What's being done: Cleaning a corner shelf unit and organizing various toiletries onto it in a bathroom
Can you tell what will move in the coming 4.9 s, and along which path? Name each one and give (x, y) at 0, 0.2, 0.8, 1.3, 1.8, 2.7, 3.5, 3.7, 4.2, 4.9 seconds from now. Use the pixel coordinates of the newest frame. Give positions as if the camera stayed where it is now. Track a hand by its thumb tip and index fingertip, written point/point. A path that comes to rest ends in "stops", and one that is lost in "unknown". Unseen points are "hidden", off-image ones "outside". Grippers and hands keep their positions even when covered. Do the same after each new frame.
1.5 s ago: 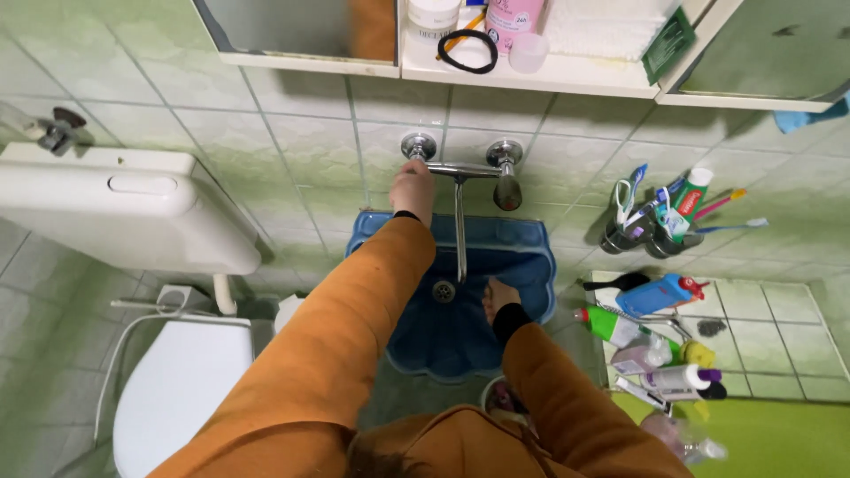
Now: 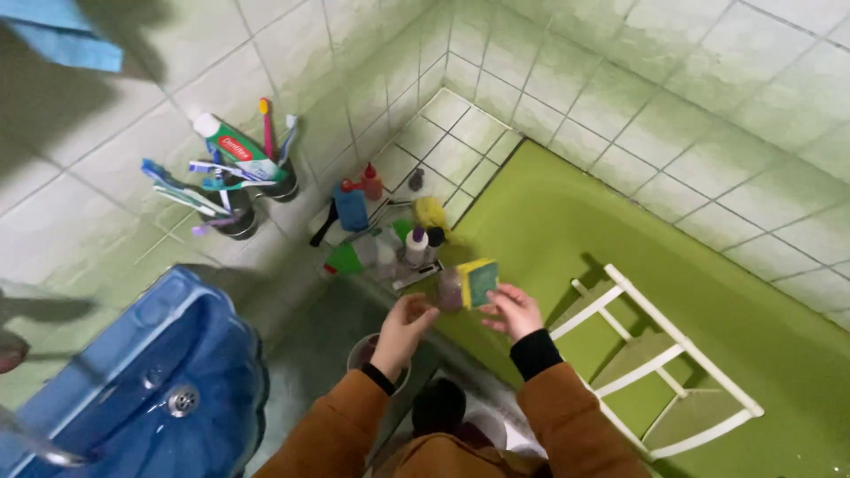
yellow and green sponge: (478, 283) (514, 260) (442, 258) (447, 244) stops
cream three-tier corner shelf: (644, 365) (644, 365) (644, 365) (644, 365) (644, 365) (644, 365) (617, 359) (611, 361) (635, 366) (767, 323)
left hand: (436, 310)/(423, 299) (419, 273)/(403, 267) (390, 285)/(380, 283) (402, 289)/(393, 283) (471, 340)/(464, 313) (679, 400)/(665, 368) (600, 316)/(587, 299) (590, 305)/(572, 286) (620, 299)/(613, 284) outside
right hand: (484, 297)/(490, 290) (516, 267)/(525, 269) (446, 261)/(452, 259) (475, 242)/(480, 232) (648, 371)/(672, 357) outside (711, 410)/(738, 421) (700, 408)/(728, 426) (732, 438)/(750, 446) outside

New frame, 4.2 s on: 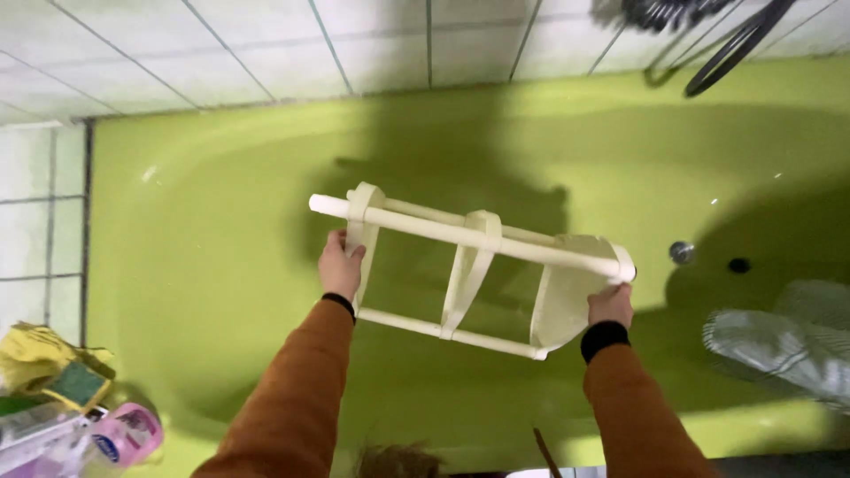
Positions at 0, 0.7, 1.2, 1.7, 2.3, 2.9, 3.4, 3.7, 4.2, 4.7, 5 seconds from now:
cream three-tier corner shelf: (470, 272) (485, 212) (459, 96) (463, 154) (595, 96) (513, 75) (276, 147) outside outside outside outside
left hand: (365, 250)/(348, 236) (205, 42)/outside unknown
right hand: (586, 299)/(609, 290) (757, 310)/(796, 296) (606, 380)/(604, 360) outside unknown

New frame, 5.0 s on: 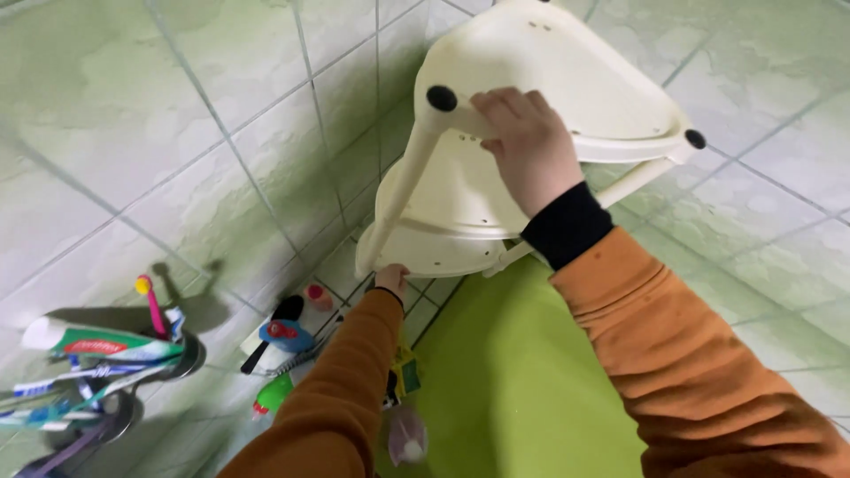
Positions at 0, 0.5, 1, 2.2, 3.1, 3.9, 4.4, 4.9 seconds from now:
cream three-tier corner shelf: (465, 179) (452, 176) (432, 174) (447, 168) (460, 163) (459, 170) stops
left hand: (401, 276)/(406, 275) (404, 252)/(402, 252) (391, 252)/(385, 248) (384, 111)/(368, 113) (427, 149)/(376, 130) outside outside outside
right hand: (484, 143)/(475, 103) (453, 146)/(443, 112) (413, 142)/(394, 109) (557, 117)/(582, 120) (567, 209)/(621, 162) outside outside outside

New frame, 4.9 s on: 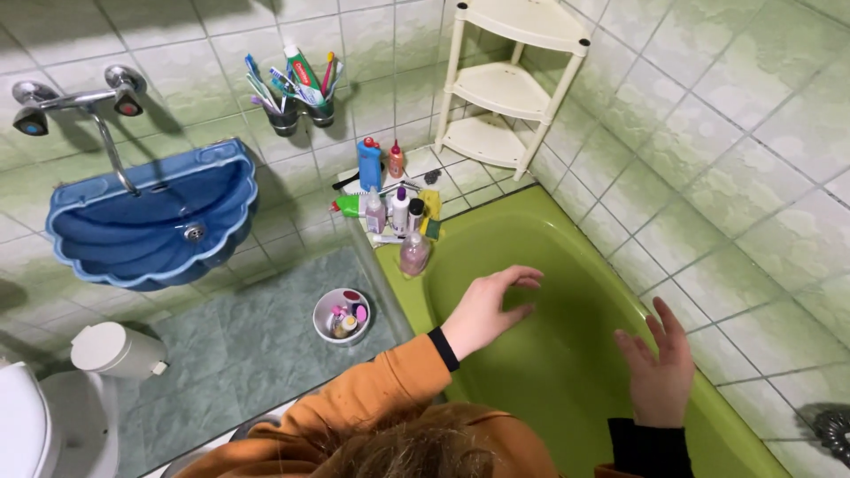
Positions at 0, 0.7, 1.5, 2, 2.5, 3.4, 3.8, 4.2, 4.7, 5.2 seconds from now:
white plastic bucket: (341, 316) (341, 316) (341, 316) (341, 316) (341, 316) (341, 316) (341, 316) (344, 306) (331, 280) (351, 234)
left hand: (532, 310)/(539, 276) (421, 322)/(431, 290) (276, 302)/(284, 271) (315, 246)/(319, 221) (372, 196)/(373, 177) (317, 281)/(315, 269) (319, 323)/(317, 314) (328, 319)/(327, 310) (313, 307)/(305, 301) (318, 242)/(299, 240)
right hand: (620, 336)/(655, 300) (522, 349)/(558, 313) (406, 352)/(435, 318) (439, 287)/(461, 258) (468, 207)/(484, 183) (357, 287)/(365, 275) (361, 356)/(367, 355) (356, 338)/(360, 340) (354, 330)/(364, 329) (392, 302)/(392, 298)

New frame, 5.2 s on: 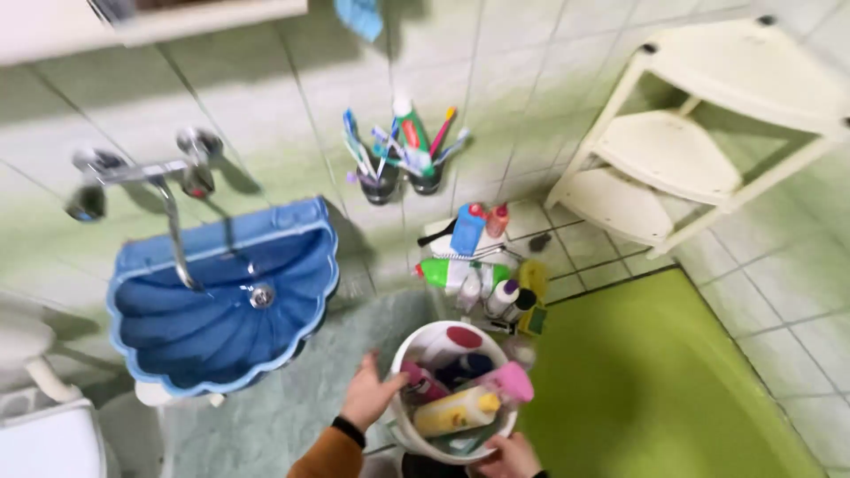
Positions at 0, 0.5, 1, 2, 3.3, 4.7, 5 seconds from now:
white plastic bucket: (452, 392) (595, 353) (679, 293) (591, 196) (568, 172) (611, 197) (600, 187)
pink floral shampoo bottle: (506, 384) (506, 384) (757, 267) (836, 68) (711, 12) (710, 4) (710, 4)
yellow shampoo bottle: (456, 412) (456, 412) (456, 412) (456, 412) (456, 412) (788, 81) (840, 9)
left hand: (404, 375)/(379, 356) (535, 314)/(526, 296) (608, 246)/(594, 234) (538, 167)/(527, 168) (516, 158)/(505, 159) (558, 171)/(544, 172) (546, 168)/(533, 168)
right hand: (483, 446)/(480, 434) (669, 418)/(658, 394) (823, 301)/(849, 274) outside outside (818, 54)/outside outside

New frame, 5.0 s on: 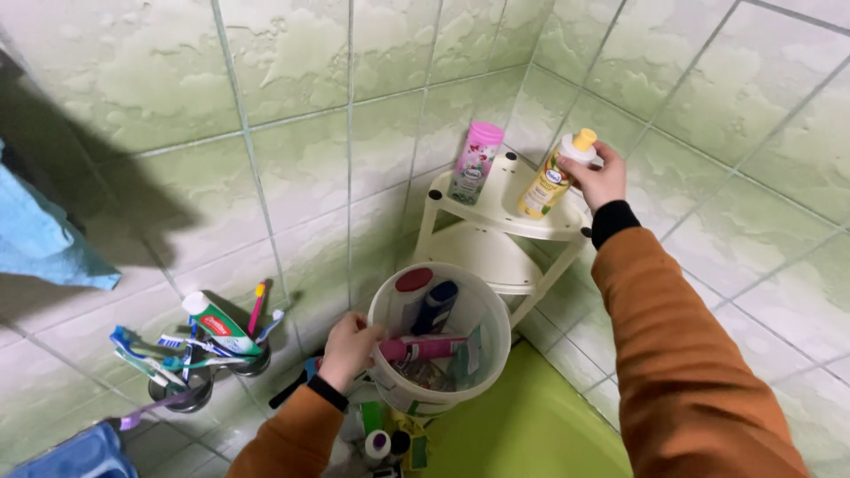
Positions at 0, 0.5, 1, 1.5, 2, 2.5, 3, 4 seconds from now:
white plastic bucket: (437, 336) (411, 320) (416, 320) (434, 347) (452, 363) (464, 347) (453, 325) (461, 324)
yellow shampoo bottle: (555, 177) (513, 176) (503, 178) stops
white bottle with dark red cap: (406, 296) (406, 296) (406, 296) (395, 310) (445, 313) (522, 295) (567, 182) (542, 187)
left hand: (381, 338)/(371, 333) (355, 323)/(344, 320) (360, 325)/(352, 320) (371, 348)/(366, 342) (402, 361)/(391, 353) (403, 346)/(396, 336) (397, 320)/(392, 319) (406, 327)/(396, 318)
right hand: (553, 158)/(581, 145) (511, 159)/(528, 144) (502, 178)/(548, 146) (388, 313)/(419, 277) (443, 301)/(481, 266) (554, 259)/(573, 241) (584, 162)/(603, 148) (556, 188)/(609, 155)

